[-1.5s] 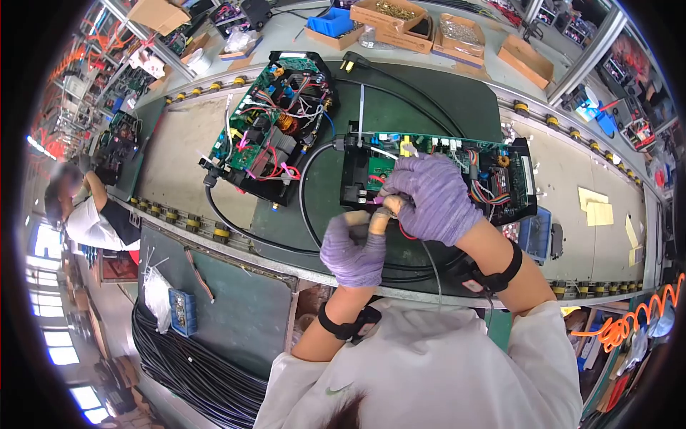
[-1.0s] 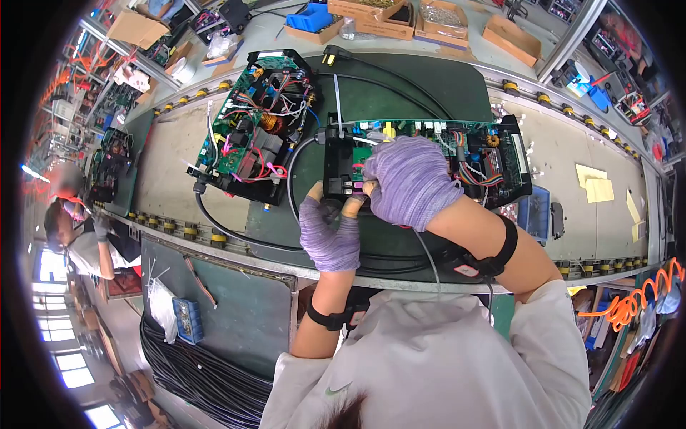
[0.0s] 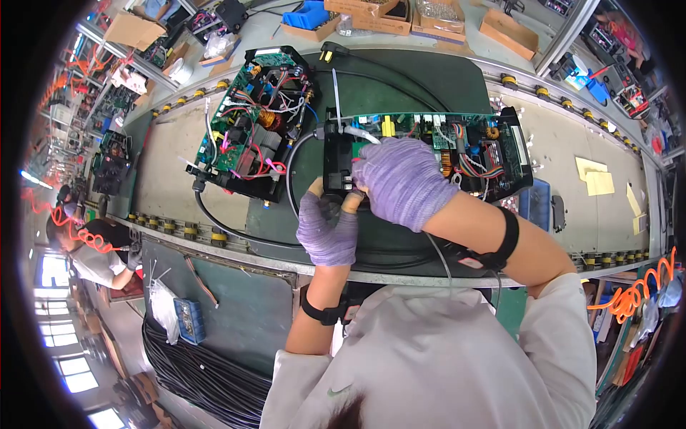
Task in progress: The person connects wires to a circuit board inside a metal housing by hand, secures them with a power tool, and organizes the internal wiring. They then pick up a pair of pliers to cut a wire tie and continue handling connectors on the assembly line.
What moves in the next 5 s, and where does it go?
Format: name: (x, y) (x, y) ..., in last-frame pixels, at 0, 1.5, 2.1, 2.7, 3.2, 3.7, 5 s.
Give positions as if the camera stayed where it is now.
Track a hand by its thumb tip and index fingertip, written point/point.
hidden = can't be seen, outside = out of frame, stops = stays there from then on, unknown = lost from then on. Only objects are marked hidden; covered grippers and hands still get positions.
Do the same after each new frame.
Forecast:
white power leads with clear terminals: (364, 134) (364, 134) (331, 148) (369, 175) (364, 159) (345, 160) (369, 167)
left hand: (362, 191)/(323, 177) (380, 214)/(357, 198) (293, 169)/(285, 161) (339, 202)/(329, 194) (335, 200)/(325, 192) (318, 199)/(308, 190) (369, 219)/(358, 216)
right hand: (373, 192)/(374, 180) (439, 177)/(419, 151) (402, 181)/(400, 156) (366, 150)/(367, 142) (383, 141)/(385, 128) (392, 158)/(380, 120) (401, 165)/(388, 129)

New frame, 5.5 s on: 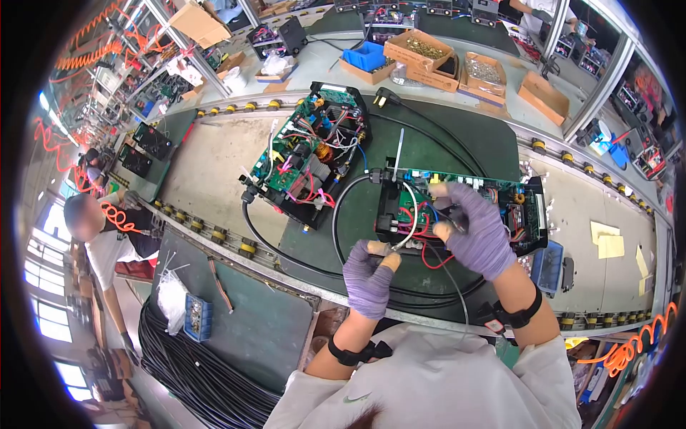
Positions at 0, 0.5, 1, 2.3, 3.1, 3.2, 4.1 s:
white power leads with clear terminals: (415, 216) (421, 218) (418, 214) (419, 200) stops
left hand: (398, 257)/(387, 250) (408, 258)/(400, 253) (404, 255)/(395, 252) (396, 240)/(371, 221) (395, 235)/(373, 220) (397, 236)/(374, 222) (411, 249)/(388, 242)
right hand: (444, 220)/(439, 190) (424, 209)/(419, 181) (450, 210)/(453, 185) (421, 242)/(414, 226) (410, 238)/(409, 226) (415, 241)/(413, 225) (416, 234)/(403, 221)

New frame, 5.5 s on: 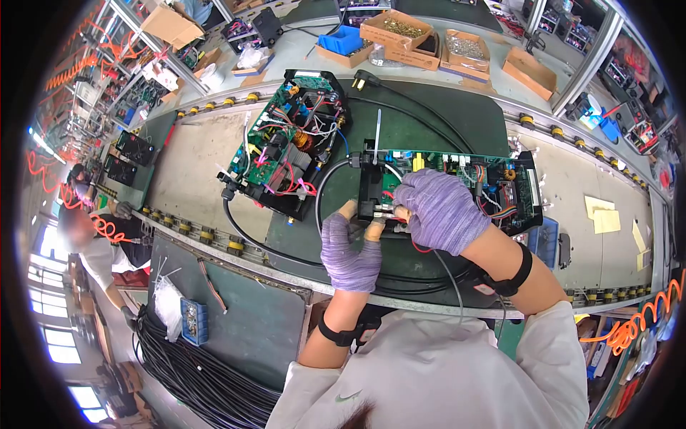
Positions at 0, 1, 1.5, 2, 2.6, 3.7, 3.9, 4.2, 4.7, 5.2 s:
white power leads with clear terminals: (398, 176) (398, 174) (401, 178) (406, 194) stops
long red wire with pink terminal: (421, 251) (421, 251) (421, 251) (421, 251) (426, 254) (420, 261) (430, 270) (429, 280) (427, 277) (422, 278)
left hand: (380, 222)/(350, 203) (380, 222)/(355, 205) (380, 222)/(353, 207) (380, 225)/(344, 214) (418, 239)/(413, 224) (406, 280)/(401, 266) (412, 269)/(408, 248) (436, 266)/(438, 258) (438, 262)/(434, 260) (433, 264)/(432, 259)
right hand: (400, 216)/(403, 203) (402, 218)/(404, 200) (401, 214)/(402, 201) (467, 260)/(465, 246) (451, 261)/(451, 238) (446, 255)/(444, 241) (449, 291)/(451, 280) (463, 307)/(457, 291) (532, 200)/(534, 194) (539, 206)/(538, 190)

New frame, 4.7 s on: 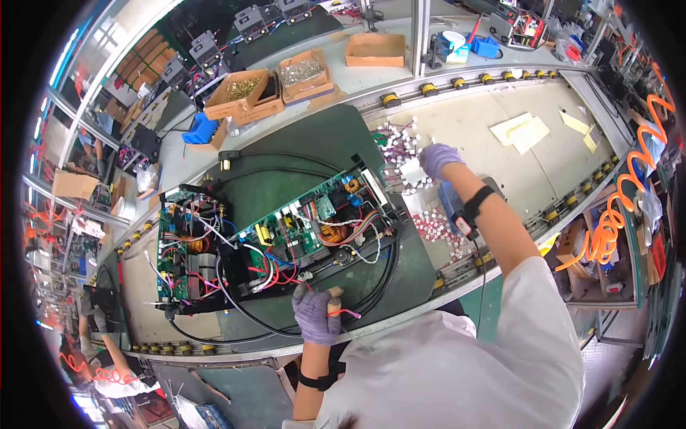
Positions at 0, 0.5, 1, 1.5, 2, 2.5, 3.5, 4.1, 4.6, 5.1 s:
long red wire with pink terminal: (336, 312) (332, 314) (322, 319) (303, 312) (304, 311) (307, 307) (277, 304) (283, 303) (277, 306) (267, 310)
thin dark wire with white connectors: hidden (426, 163) (434, 157) (451, 159) (332, 276) (317, 294) (289, 228) (288, 225) (284, 209) (296, 222)
left hand: (336, 296)/(334, 294) (334, 299)/(332, 295) (325, 303)/(322, 290) (324, 307)/(318, 293) (321, 298)/(317, 285) (330, 303)/(320, 287) (243, 289)/(218, 274) (248, 290)/(224, 275) (250, 288)/(221, 275) (255, 305)/(230, 291)
right hand: (427, 172)/(428, 165) (437, 173)/(430, 158) (441, 152)/(441, 146) (460, 145)/(458, 141) (347, 285)/(336, 282) (334, 304)/(311, 290) (291, 232)/(296, 223) (290, 228)/(294, 220) (301, 212)/(281, 200) (311, 226)/(301, 210)

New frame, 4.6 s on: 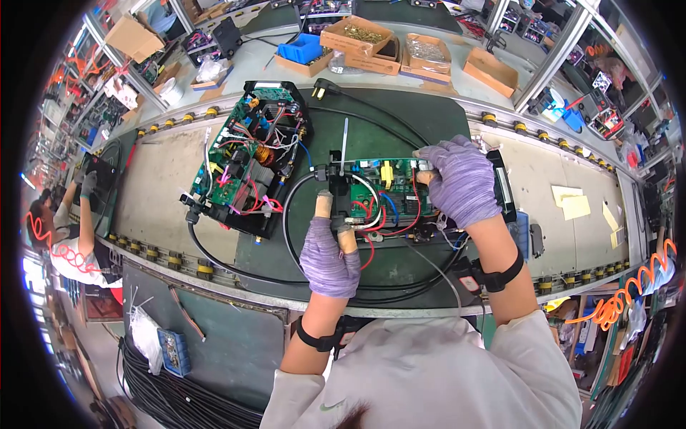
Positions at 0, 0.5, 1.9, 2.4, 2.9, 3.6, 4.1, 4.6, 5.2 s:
long red wire with pink terminal: (371, 255) (373, 256) (401, 230) (400, 230) (391, 234) (391, 230) (385, 238) (388, 257) (384, 259)
thin dark wire with white connectors: (420, 162) (442, 180) (437, 189) (438, 211) (436, 213) (436, 216) (430, 201) (433, 186) (433, 186)
left hand: (344, 224)/(320, 195) (357, 245)/(340, 217) (435, 236)/(436, 217) (433, 236)/(439, 222) (431, 240)/(443, 229) (435, 237)/(435, 232) (422, 244)/(421, 225) (414, 304)/(416, 288) (408, 288)/(405, 285)
right hand: (436, 173)/(423, 152) (455, 191)/(455, 171) (436, 194)/(442, 191) (434, 200)/(448, 207) (436, 187)/(442, 192) (426, 188)/(442, 189) (436, 210)/(439, 204) (409, 269)/(416, 236) (445, 241)/(441, 220)

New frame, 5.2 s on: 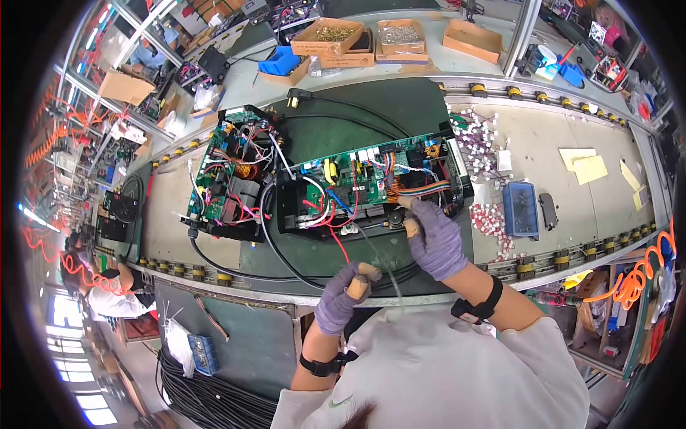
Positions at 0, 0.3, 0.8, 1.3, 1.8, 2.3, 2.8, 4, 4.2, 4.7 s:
long red wire with pink terminal: (344, 252) (347, 245) (363, 236) (374, 226) (369, 241) (369, 238) (359, 231) (372, 209) (375, 210) (370, 214)
left hand: (368, 279)/(371, 276) (378, 290)/(381, 273) (385, 285)/(365, 253) (371, 289)/(373, 269) (363, 248)/(358, 236) (357, 242)/(371, 253) (347, 231)/(363, 249) (384, 230)/(389, 199) (375, 230)/(388, 204) (366, 223)/(381, 226)
right hand: (409, 228)/(400, 207) (364, 273)/(349, 254) (375, 275)/(362, 260) (382, 236)/(380, 228) (384, 263)/(378, 254) (380, 241)/(378, 226) (370, 236)/(367, 222) (376, 185)/(374, 175) (377, 183)/(375, 173) (373, 191)/(368, 176)

